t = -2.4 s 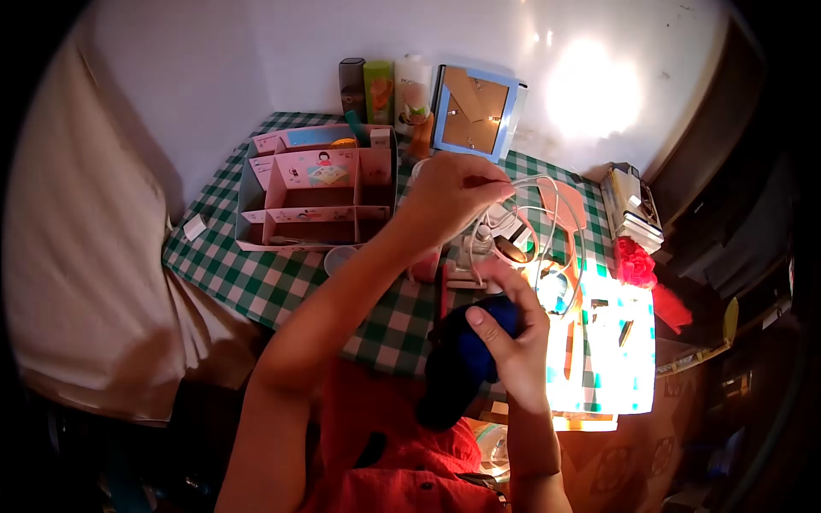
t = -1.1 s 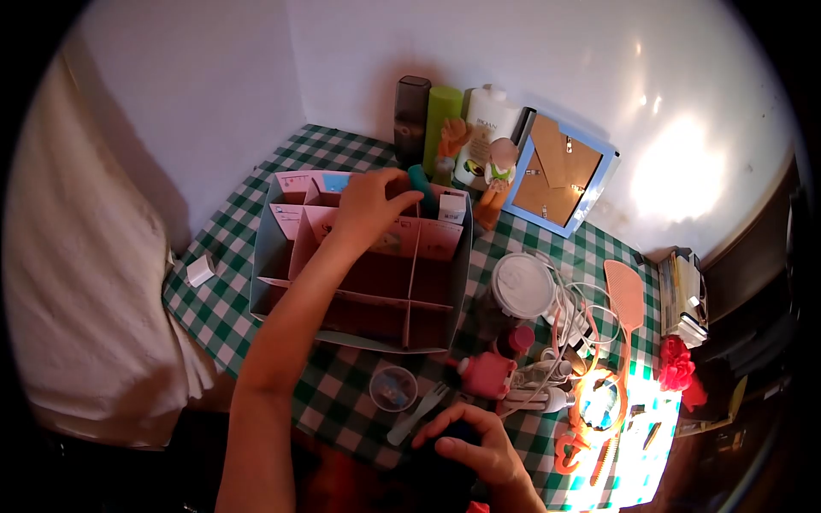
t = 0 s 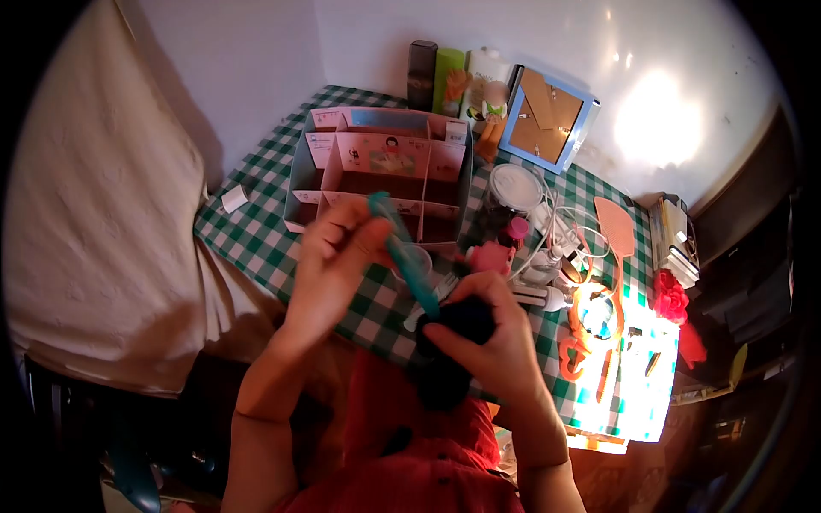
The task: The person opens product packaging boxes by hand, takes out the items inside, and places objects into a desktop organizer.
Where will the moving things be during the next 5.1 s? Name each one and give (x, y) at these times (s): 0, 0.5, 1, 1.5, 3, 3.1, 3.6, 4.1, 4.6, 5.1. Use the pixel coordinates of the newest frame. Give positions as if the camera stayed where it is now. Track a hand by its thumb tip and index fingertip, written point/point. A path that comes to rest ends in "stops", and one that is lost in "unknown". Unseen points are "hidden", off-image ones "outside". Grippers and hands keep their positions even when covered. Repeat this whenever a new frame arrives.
dark blue cloth: (452, 344) (492, 359) (485, 312) (493, 316) (442, 406) (454, 410) (509, 389) (496, 390) stops
teal comb: (404, 254) (443, 260) (450, 278) stops
white and red product box: (455, 132) (455, 132) (455, 132) (451, 104) hidden (425, 389) (407, 387) (365, 386) (364, 382) (362, 380)
left hand: (384, 220)/(390, 223) (453, 221)/(439, 217) (452, 140)/(449, 120) (441, 89)/(433, 76) (410, 375)/(415, 354) (415, 384)/(421, 365) (407, 399)/(402, 367) (392, 411)/(388, 395) (394, 408)/(390, 393) (389, 403)/(383, 385)
right hand: (432, 329)/(459, 295) (486, 339)/(509, 312) (465, 307)/(476, 281) (487, 292)/(488, 278) (425, 397)/(428, 370) (439, 390)/(444, 365) (509, 374)/(523, 351) (421, 408)/(423, 392) (422, 392)/(424, 391) (426, 405)/(413, 386)

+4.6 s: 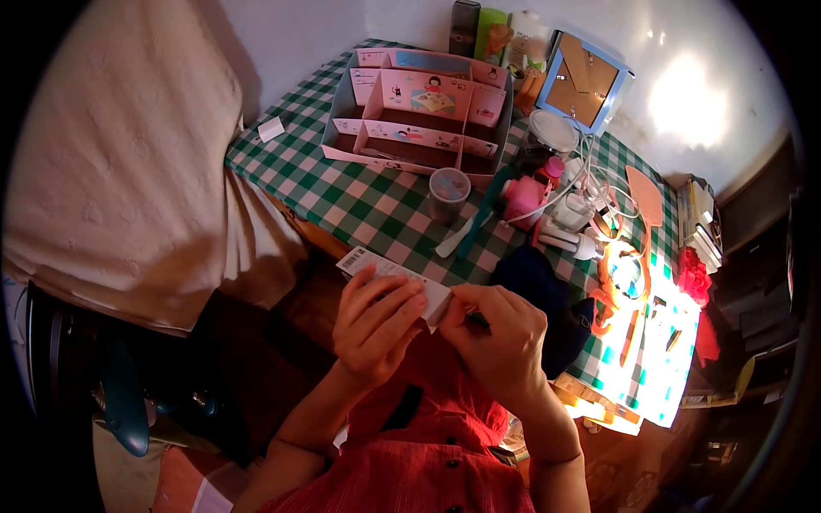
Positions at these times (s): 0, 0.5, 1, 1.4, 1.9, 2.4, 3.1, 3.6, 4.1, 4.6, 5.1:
white and red product box: (395, 285) (394, 282) (395, 293) (392, 270) (398, 275) (386, 277) (411, 285) (430, 281) (440, 302) (460, 294) (476, 289)
clear plastic wrapper: hidden hidden hidden hidden hidden hidden hidden (414, 246) (411, 261) (427, 259) (438, 261)
left hand: (423, 322)/(423, 297) (418, 317)/(416, 289) (418, 332)/(426, 314) (420, 321)/(432, 304) (416, 323)/(436, 311) (412, 323)/(422, 319) (405, 294)/(420, 265) (420, 299)/(412, 271) (436, 288)/(433, 273) (404, 257)/(415, 258) (428, 267)/(429, 252)
right hand: (457, 302)/(461, 297) (460, 316)/(450, 287) (464, 317)/(458, 288) (472, 321)/(459, 299) (467, 329)/(457, 313) (460, 299)/(455, 285) (457, 298)/(454, 283) (450, 314)/(472, 263) (455, 325)/(467, 278) (485, 328)/(493, 281) (488, 308)/(510, 269)

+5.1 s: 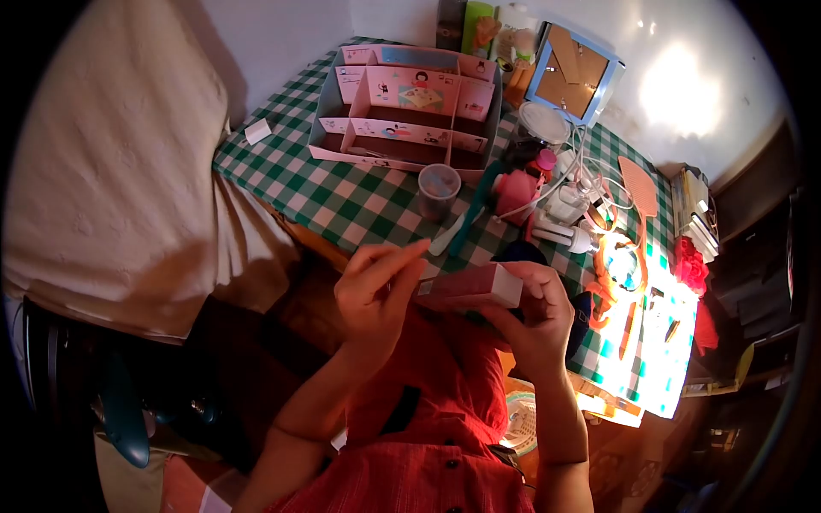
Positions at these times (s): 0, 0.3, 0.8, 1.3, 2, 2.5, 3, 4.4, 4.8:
white and red product box: (470, 289) (473, 289) (469, 301) (470, 304) (454, 310) (453, 317) (438, 282) (576, 427) (573, 428)
clear plastic wrapper: (430, 260) (475, 260) (474, 272) (459, 282) hidden hidden (491, 339) (530, 435) (525, 430)
left hand: (419, 267)/(419, 252) (454, 288)/(460, 262) (455, 318)/(462, 279) (452, 284)/(449, 279) (441, 301)/(451, 277) (429, 310)/(443, 265) (383, 249)/(404, 232) (588, 395)/(590, 407) (587, 397)/(588, 409)

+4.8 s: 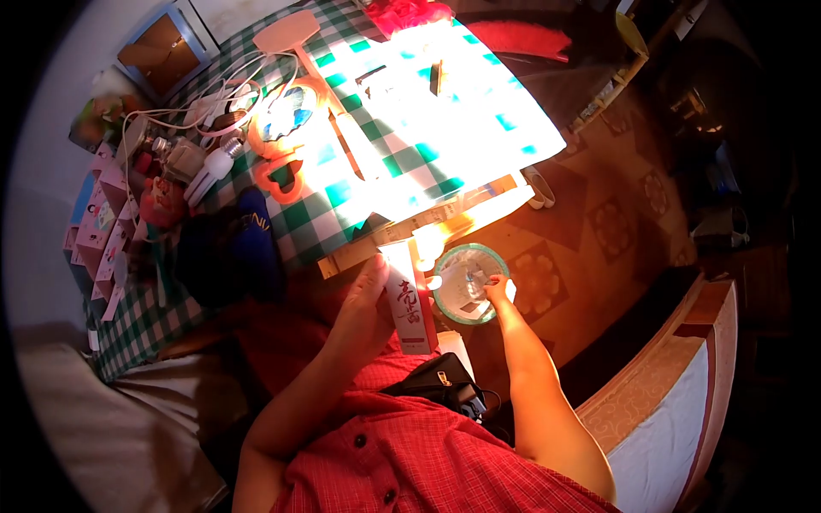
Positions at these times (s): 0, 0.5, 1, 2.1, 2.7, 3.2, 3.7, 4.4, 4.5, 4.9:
white and red product box: (408, 298) (371, 317) (280, 315) (230, 328) (256, 330) (251, 326) (244, 324) (217, 320) (214, 321) (210, 315)
slim white tube: hidden hidden hidden hidden hidden hidden hidden hidden (245, 298) (261, 285)
left hand: (374, 260)/(409, 259) (336, 277)/(373, 261) (316, 331)/(267, 285) (279, 335)/(257, 305) (280, 344)/(239, 308) (280, 343)/(251, 338) (278, 340)/(258, 330) (255, 329)/(240, 315) (250, 329)/(230, 312) (232, 326)/(204, 302)
right hand: (480, 285)/(490, 275) (429, 298)/(411, 284) (297, 329)/(280, 297) (280, 332)/(265, 313) (279, 323)/(250, 324) (265, 347)/(254, 339) (273, 337)/(244, 320) (272, 338)/(245, 324) (278, 332)/(246, 316) (298, 277)/(269, 257)

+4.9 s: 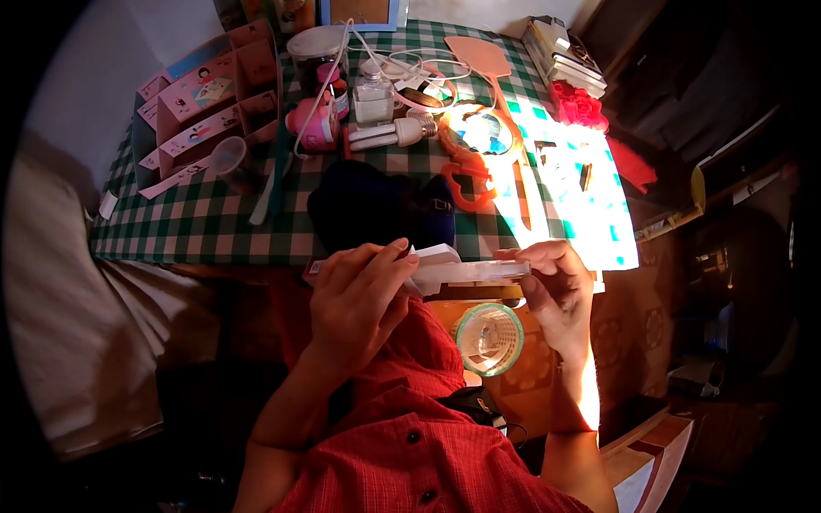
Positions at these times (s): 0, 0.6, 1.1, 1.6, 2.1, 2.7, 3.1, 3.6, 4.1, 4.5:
white and red product box: (391, 272) (367, 260) (369, 219) (375, 215) (381, 216) (380, 213) (379, 213) (371, 207) (364, 195) (363, 187)
slim white tube: (477, 272) (492, 226) (436, 244) (430, 245) (458, 234) (472, 240) (465, 240) (478, 208) (447, 181) (470, 164)
left hand: (401, 293)/(408, 258) (380, 296)/(346, 223) (422, 186)/(395, 162) (429, 185)/(404, 160) (365, 150)/(415, 152) (306, 146)/(420, 138) (307, 148)/(423, 141) (304, 139)/(409, 135) (306, 137)/(392, 140) (291, 141)/(368, 122)
right hand: (516, 282)/(518, 257) (563, 246)/(546, 231) (481, 300)/(465, 270) (459, 307)/(444, 277) (477, 293)/(451, 268) (486, 289)/(464, 261) (464, 284)/(452, 257) (404, 292)/(409, 241) (391, 264)/(393, 220) (409, 246)/(406, 202)

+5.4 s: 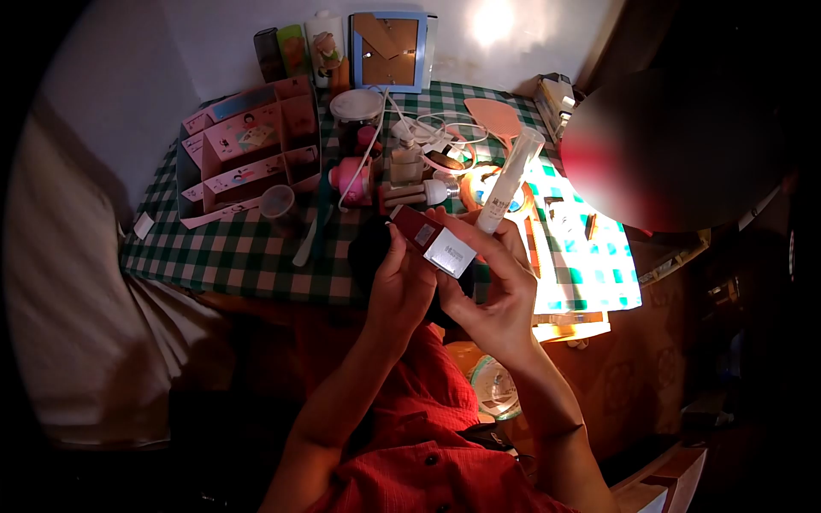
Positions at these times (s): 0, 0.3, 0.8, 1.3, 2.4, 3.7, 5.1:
white and red product box: (434, 241) (435, 242) (435, 255) (481, 275) (456, 285) (405, 292) (310, 280)
slim white tube: (509, 181) (512, 182) (527, 225) (548, 256) (562, 306) (433, 298) (424, 223)
left hand: (390, 226)/(425, 208) (389, 226)/(424, 208) (396, 225)/(411, 199) (478, 256)/(460, 215) (468, 302)/(461, 301) (408, 303)/(401, 306) (323, 286)/(314, 277)
right hand: (446, 280)/(447, 222) (450, 281)/(451, 223) (502, 293)/(493, 266) (518, 309)/(537, 295) (524, 325)/(536, 300) (461, 318)/(456, 297) (484, 192)/(467, 191)

